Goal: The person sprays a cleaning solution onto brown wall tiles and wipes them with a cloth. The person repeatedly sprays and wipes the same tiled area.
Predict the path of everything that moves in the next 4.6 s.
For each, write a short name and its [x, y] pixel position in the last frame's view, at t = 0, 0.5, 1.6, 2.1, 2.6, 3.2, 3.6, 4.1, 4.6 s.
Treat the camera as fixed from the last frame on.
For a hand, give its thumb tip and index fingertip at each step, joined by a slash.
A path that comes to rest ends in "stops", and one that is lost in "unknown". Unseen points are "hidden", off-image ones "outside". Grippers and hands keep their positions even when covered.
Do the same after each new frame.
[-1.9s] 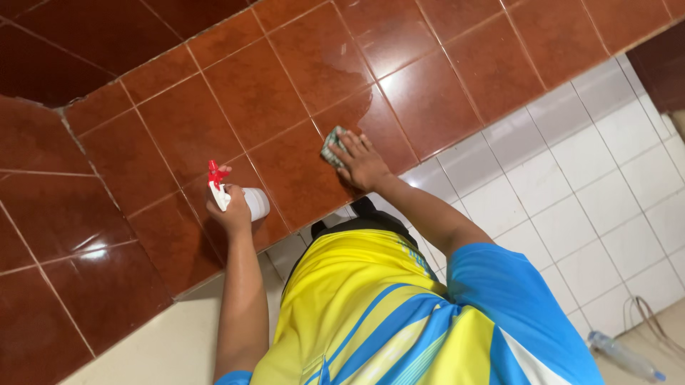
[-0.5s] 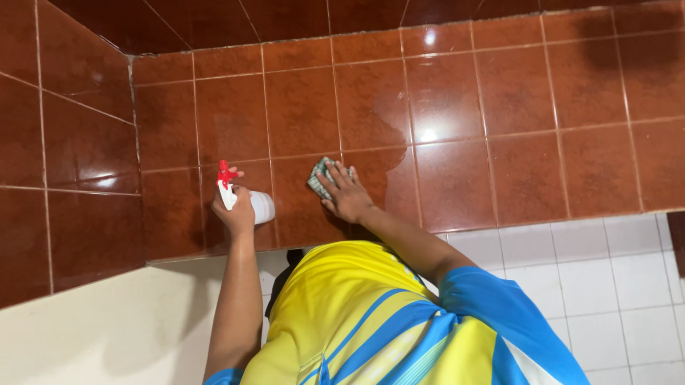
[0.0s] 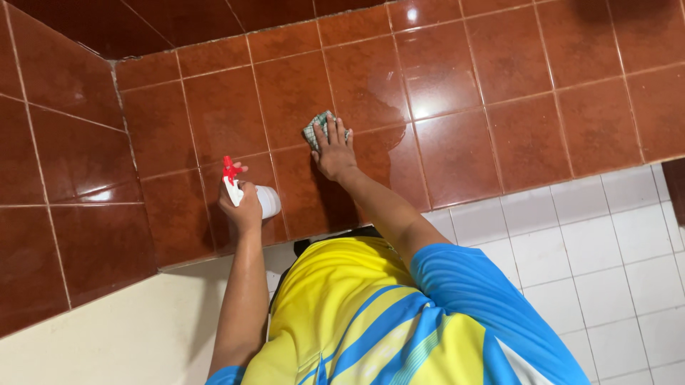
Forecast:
white spray bottle with red nozzle: [257, 197] [256, 196] [248, 185] stops
green checkered cloth: [319, 130] [330, 174] [332, 158] [320, 171] [331, 140] [341, 159] [336, 147] [335, 155] [335, 146]
left hand: [244, 184]/[239, 165] [242, 182]/[239, 163] [235, 168]/[231, 148] stops
right hand: [314, 152]/[318, 123] [328, 198]/[326, 170] [328, 180]/[329, 152] [316, 192]/[315, 165] [323, 160]/[328, 133] [337, 180]/[338, 154] [328, 167]/[333, 141] [329, 176]/[331, 149] [328, 167]/[332, 140]

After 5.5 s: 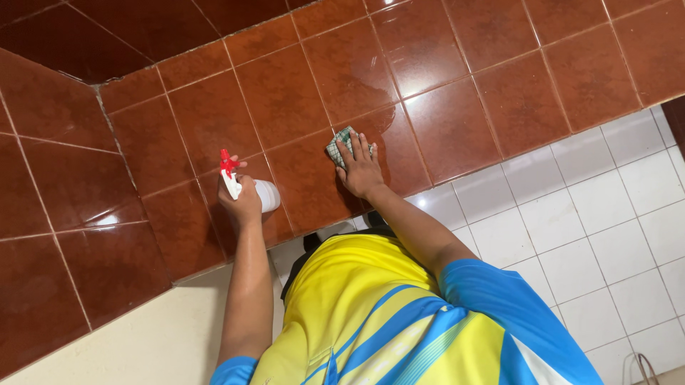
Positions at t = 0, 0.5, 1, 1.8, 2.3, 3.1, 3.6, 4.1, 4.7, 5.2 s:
white spray bottle with red nozzle: [256, 191] [257, 192] [255, 193] [258, 196] [261, 198] [261, 199] [258, 198] [257, 198] [263, 195] [269, 195]
green checkered cloth: [342, 147] [348, 158] [346, 129] [341, 136] [344, 143] [338, 134] [337, 134] [336, 132] [340, 132] [343, 130]
right hand: [339, 169]/[339, 140] [346, 181]/[344, 152] [341, 151]/[344, 121] [337, 158]/[337, 129] [342, 168]/[340, 137] [335, 158]/[332, 127] [334, 158]/[332, 126] [333, 158]/[331, 126] [338, 158]/[336, 127] [343, 156]/[337, 124]

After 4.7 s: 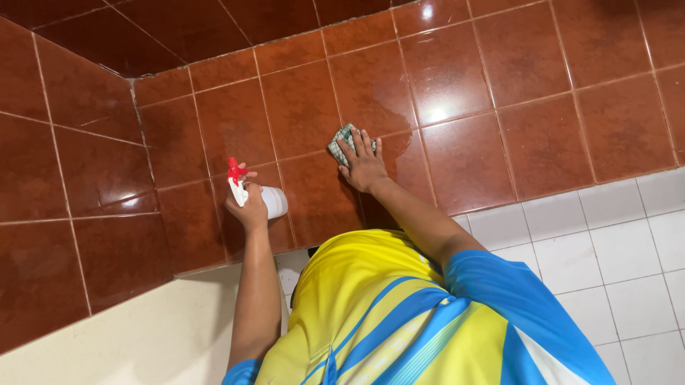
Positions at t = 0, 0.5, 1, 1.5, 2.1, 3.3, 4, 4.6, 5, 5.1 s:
white spray bottle with red nozzle: [263, 198] [269, 198] [272, 201] [270, 199] [266, 202] [271, 180] [270, 174] [267, 176] [270, 184] [270, 184]
green checkered cloth: [344, 144] [347, 142] [348, 144] [349, 142] [343, 144] [345, 133] [336, 115] [353, 104] [338, 151] [350, 161]
left hand: [249, 185]/[243, 164] [256, 186]/[247, 166] [257, 188]/[249, 169] [256, 187]/[248, 168] [253, 185]/[246, 168] [255, 167]/[247, 150] [255, 161]/[247, 145] [252, 166]/[245, 150] [255, 173]/[248, 156] [257, 173]/[248, 156]
right hand: [340, 169]/[340, 139] [345, 167]/[342, 136] [348, 167]/[343, 138] [348, 167]/[344, 137] [339, 167]/[340, 138] [344, 155]/[340, 127] [334, 135]/[333, 107] [347, 121]/[351, 96] [342, 172]/[335, 147] [353, 182]/[347, 157]

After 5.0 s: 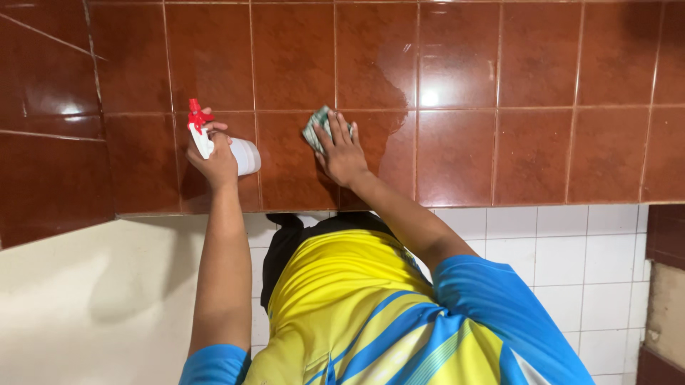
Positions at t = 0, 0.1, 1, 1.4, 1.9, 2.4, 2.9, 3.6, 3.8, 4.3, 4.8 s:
white spray bottle with red nozzle: [231, 151] [232, 151] [240, 151] [237, 155] [245, 159] [242, 166] [243, 164] [245, 167] [245, 166] [242, 161] [242, 161]
green checkered cloth: [319, 129] [330, 143] [354, 142] [327, 106] [350, 151] [340, 139] [346, 161] [349, 169] [367, 149] [341, 163] [333, 152]
left hand: [216, 134]/[210, 112] [218, 135]/[211, 112] [231, 132]/[233, 109] [227, 136]/[228, 111] [237, 138]/[237, 113] [234, 143]/[234, 119] [234, 141]/[235, 119] [237, 142]/[239, 121] [236, 142]/[239, 121] [235, 140]/[239, 120] [238, 140]/[247, 120]
right hand: [318, 154]/[317, 123] [328, 167]/[328, 138] [346, 163]/[354, 135] [315, 123]/[328, 96] [340, 169]/[352, 144] [330, 153]/[343, 131] [335, 175]/[349, 151] [338, 186]/[350, 162] [354, 163]/[369, 142] [332, 181]/[341, 157] [325, 168]/[331, 147]

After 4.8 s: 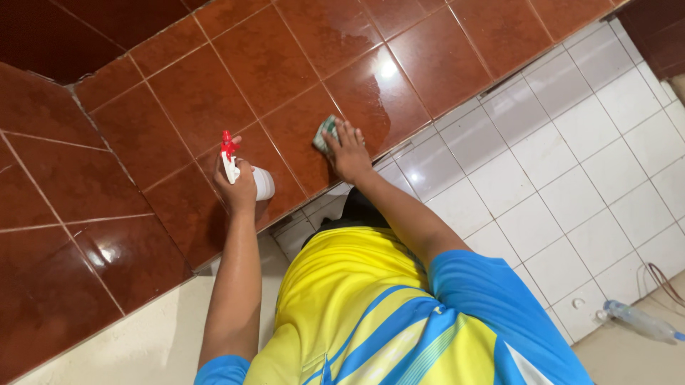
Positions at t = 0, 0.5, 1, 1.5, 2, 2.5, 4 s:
white spray bottle with red nozzle: [253, 179] [266, 179] [269, 174] [258, 206] [273, 208] [274, 197] [266, 182]
green checkered cloth: [327, 135] [358, 111] [418, 101] [403, 94] [395, 98] [397, 109] [355, 122]
left hand: [240, 162]/[239, 141] [268, 159]/[275, 143] [300, 146]/[295, 146] [299, 178]/[290, 176] [308, 186]/[300, 186] [294, 174]/[290, 174] [250, 168]/[249, 150]
right hand: [328, 153]/[324, 131] [364, 126]/[360, 108] [419, 104]/[421, 85] [405, 98]/[404, 77] [398, 101]/[396, 81] [399, 114]/[398, 94] [356, 140]/[351, 117]

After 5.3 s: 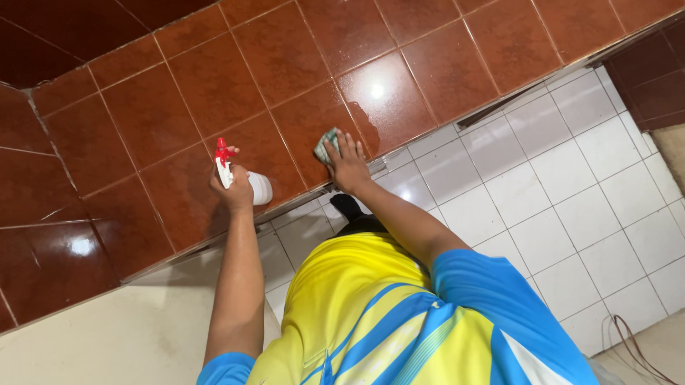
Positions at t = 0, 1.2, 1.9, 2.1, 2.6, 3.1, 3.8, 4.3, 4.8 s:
green checkered cloth: [330, 147] [341, 123] [332, 134] [329, 124] [334, 147] [333, 145] [332, 129] [340, 138] [322, 141]
right hand: [328, 165]/[326, 140] [337, 138]/[341, 112] [330, 152]/[332, 126] [327, 141]/[329, 114] [332, 167]/[333, 139] [331, 164]/[332, 137] [328, 147]/[330, 120] [338, 156]/[340, 129] [322, 160]/[322, 133]

